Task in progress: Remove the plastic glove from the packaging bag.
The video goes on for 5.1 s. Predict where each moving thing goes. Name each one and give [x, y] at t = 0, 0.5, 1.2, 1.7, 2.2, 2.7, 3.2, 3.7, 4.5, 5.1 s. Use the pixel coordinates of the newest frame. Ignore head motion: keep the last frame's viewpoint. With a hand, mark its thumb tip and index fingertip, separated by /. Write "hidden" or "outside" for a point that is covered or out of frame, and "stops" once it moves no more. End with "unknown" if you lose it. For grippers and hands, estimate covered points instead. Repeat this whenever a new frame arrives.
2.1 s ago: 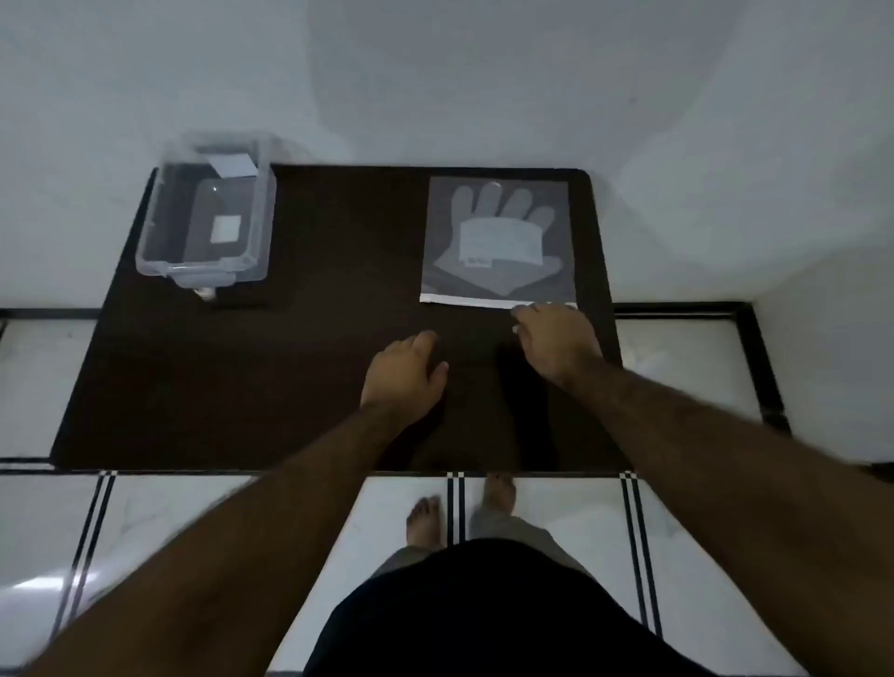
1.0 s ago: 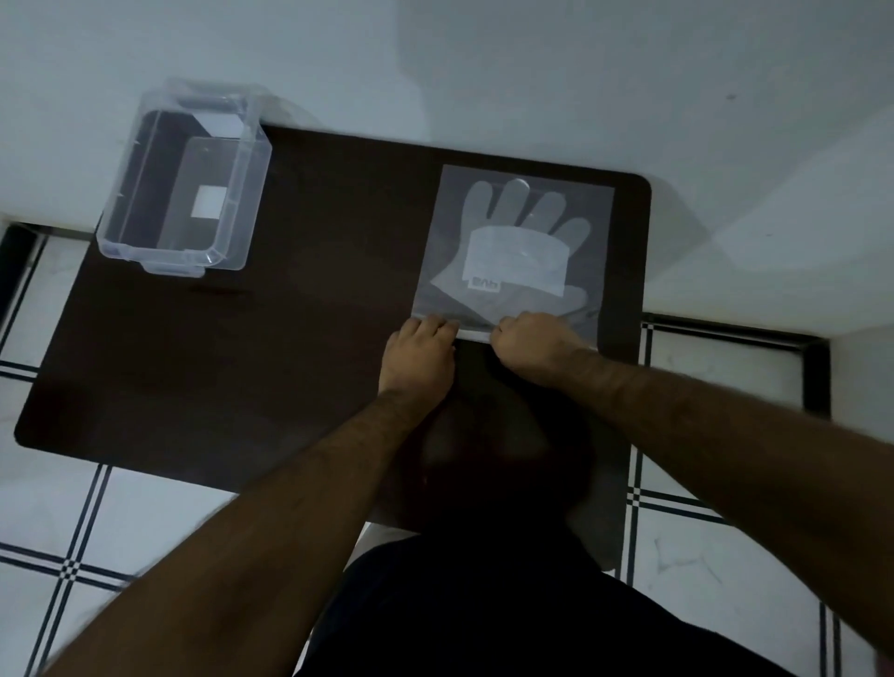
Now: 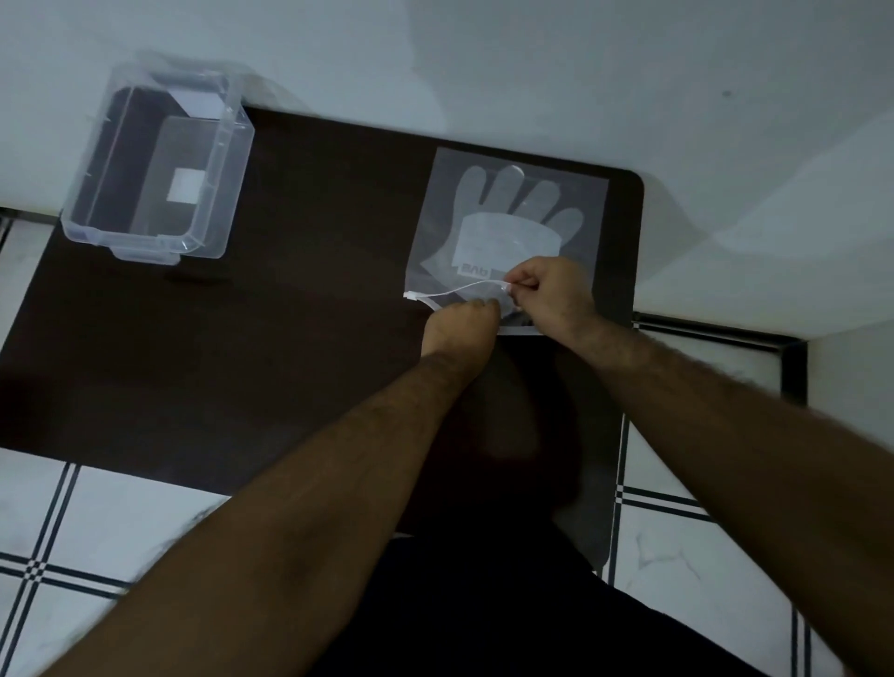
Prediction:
clear plastic glove: [500, 244] [503, 248] [481, 307] [465, 370] [461, 367] [444, 420] [429, 433] [426, 428] [435, 452] [427, 444]
left hand: [483, 316]/[486, 301] [487, 323]/[484, 321] [484, 384]/[484, 370] [467, 458]/[465, 436] [410, 431]/[404, 389] [392, 475]/[383, 465] [377, 503]/[369, 492] [347, 484]/[352, 470] [317, 503]/[330, 490] [369, 473]/[372, 475]
right hand: [513, 287]/[510, 278] [516, 283]/[512, 271] [479, 304]/[500, 255] [489, 320]/[491, 289] [463, 440]/[460, 413] [463, 501]/[447, 477] [441, 497]/[439, 468] [397, 495]/[409, 473] [368, 520]/[366, 512] [381, 493]/[389, 475]

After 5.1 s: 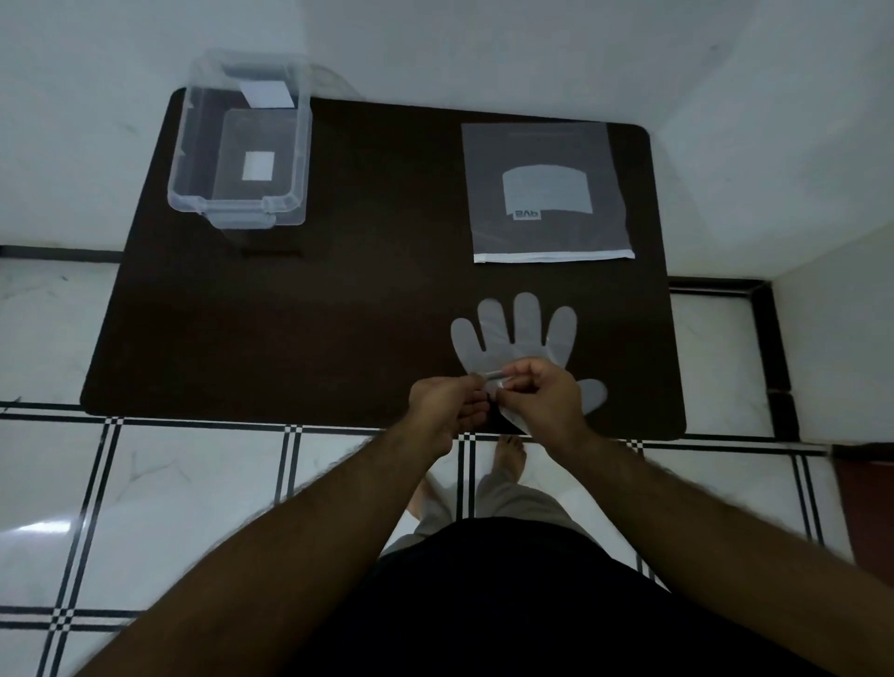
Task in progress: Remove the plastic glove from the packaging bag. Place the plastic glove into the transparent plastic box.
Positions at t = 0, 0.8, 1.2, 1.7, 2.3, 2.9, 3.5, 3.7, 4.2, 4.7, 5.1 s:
clear plastic glove: [520, 357] [513, 362] [519, 359] [527, 350] [558, 334] [600, 319] [648, 299] [641, 268] [546, 186] [440, 91] [309, 63]
left hand: [482, 381]/[480, 387] [463, 394]/[459, 379] [490, 391]/[501, 380] [503, 379]/[511, 352] [505, 393]/[519, 355] [530, 385]/[544, 347] [566, 262]/[568, 216] [615, 222]/[654, 152] [552, 104]/[559, 102] outside outside
right hand: [498, 394]/[503, 376] [539, 366]/[539, 355] [542, 370]/[543, 357] [556, 349]/[558, 336] [609, 330]/[613, 321] [663, 304]/[668, 296] [664, 241]/[673, 216] [648, 196]/[654, 166] [599, 94]/[596, 106] [501, 22]/[501, 26] outside

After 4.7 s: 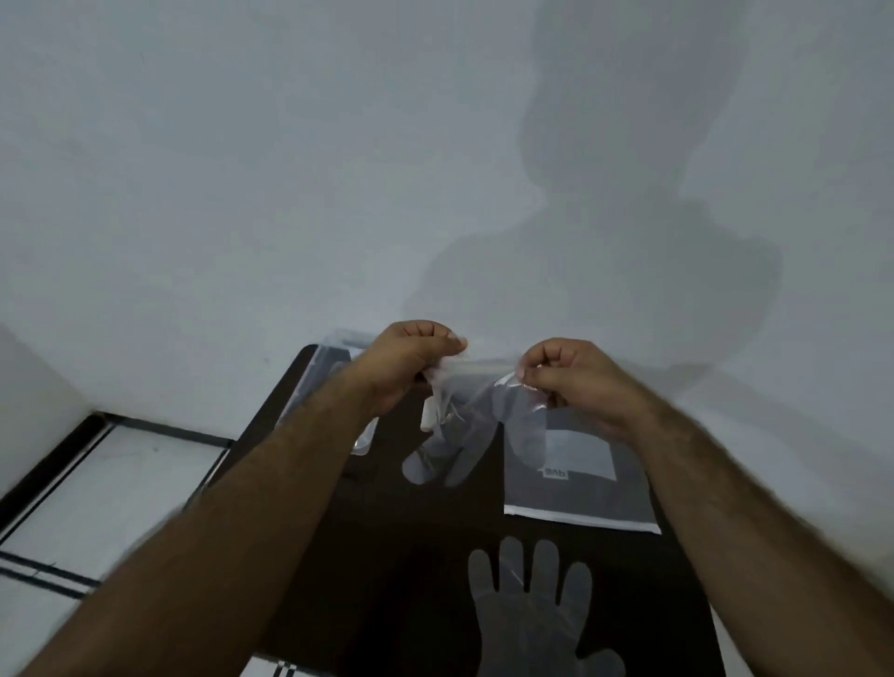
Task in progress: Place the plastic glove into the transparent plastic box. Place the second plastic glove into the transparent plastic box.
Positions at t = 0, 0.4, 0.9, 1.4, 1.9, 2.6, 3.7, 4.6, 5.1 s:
clear plastic glove: [478, 412] [399, 374] [330, 328] [319, 320] [341, 361] [340, 390] stops
left hand: [464, 348]/[455, 353] [360, 316]/[355, 321] [315, 283]/[310, 289] [282, 320]/[286, 328] [308, 381]/[313, 384] [316, 421]/[316, 419] [326, 391]/[330, 389] [308, 443]/[320, 444] [409, 575]/[422, 570]
right hand: [520, 378]/[521, 378] [434, 331]/[433, 336] [368, 294]/[363, 294] [339, 332]/[340, 332] [352, 401]/[357, 401] [329, 426]/[348, 426] [342, 431]/[346, 420] [356, 459]/[359, 450] [480, 646]/[483, 618]

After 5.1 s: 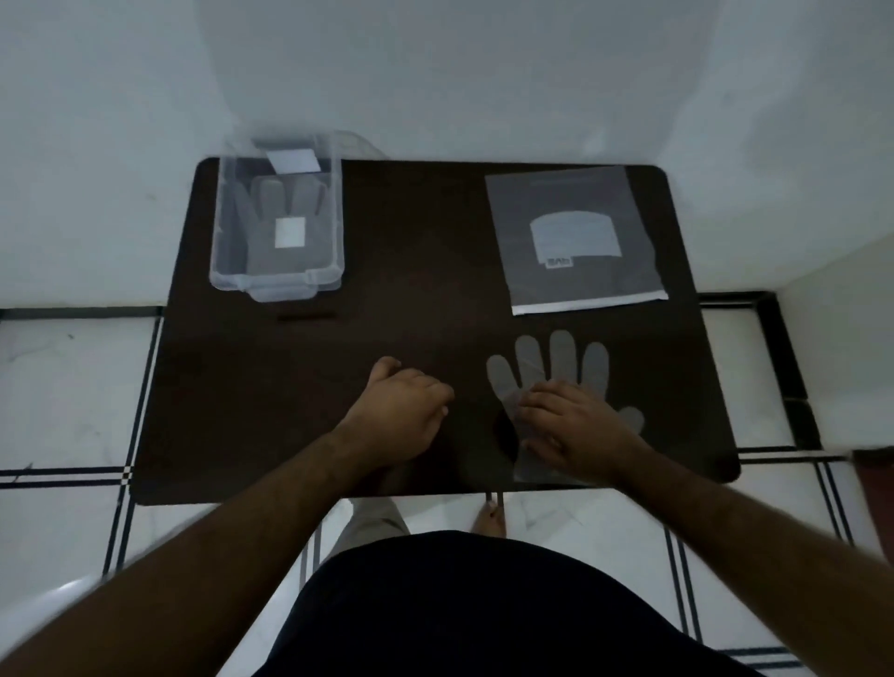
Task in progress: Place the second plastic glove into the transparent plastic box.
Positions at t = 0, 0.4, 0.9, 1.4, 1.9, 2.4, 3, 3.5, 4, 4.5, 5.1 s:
clear plastic glove: [559, 405] [558, 414] [555, 438] [554, 424] [462, 347] [306, 242] [250, 129] [244, 122] [280, 200] [280, 193] [249, 117]
left hand: [443, 403]/[453, 394] [512, 496]/[521, 461] [515, 493]/[523, 484] [529, 441]/[525, 442] [385, 315]/[399, 323] [215, 178]/[220, 183] [175, 58]/[165, 60] [160, 76]/[159, 81] [239, 203]/[240, 202] [237, 163]/[234, 162] [180, 75]/[179, 85]
right hand: [530, 444]/[521, 418] [597, 505]/[564, 467] [590, 499]/[571, 483] [539, 493]/[537, 432] [484, 322]/[480, 316] [320, 175]/[328, 172] [271, 59]/[270, 56] [264, 96]/[255, 89] [290, 205]/[287, 207] [285, 166]/[288, 168] [261, 91]/[253, 86]

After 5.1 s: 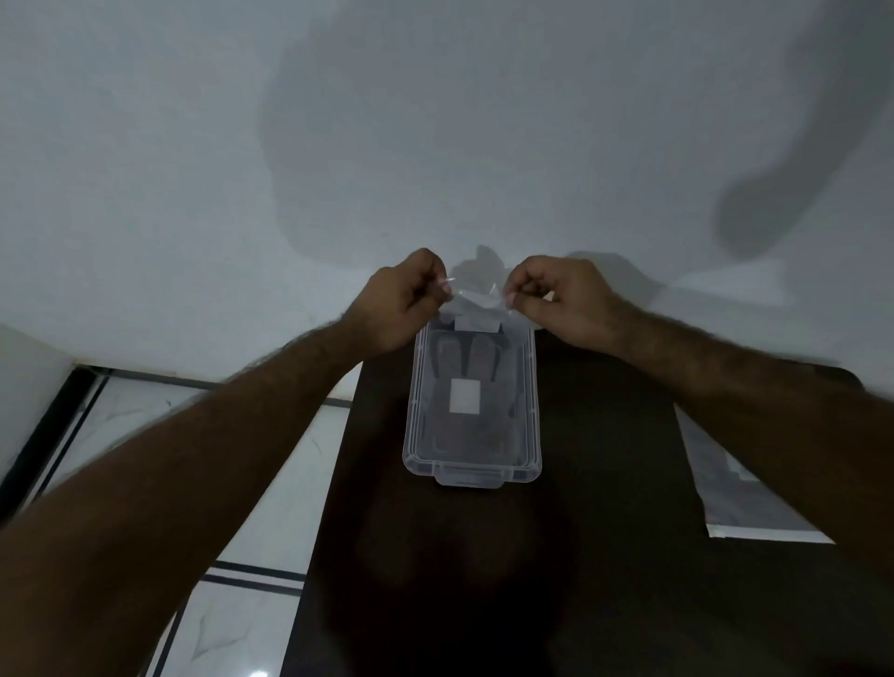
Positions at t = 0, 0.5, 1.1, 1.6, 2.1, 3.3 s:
clear plastic glove: [478, 307] [479, 355] [470, 378] [469, 390] stops
left hand: [448, 284]/[437, 286] [444, 373]/[442, 365] [440, 413]/[439, 410] [451, 439]/[434, 434] [457, 431]/[434, 429] [467, 456]/[431, 447]
right hand: [515, 301]/[508, 296] [501, 397]/[493, 392] [499, 436]/[489, 431] [494, 446]/[480, 435] [490, 434]/[481, 416] [491, 448]/[496, 442]

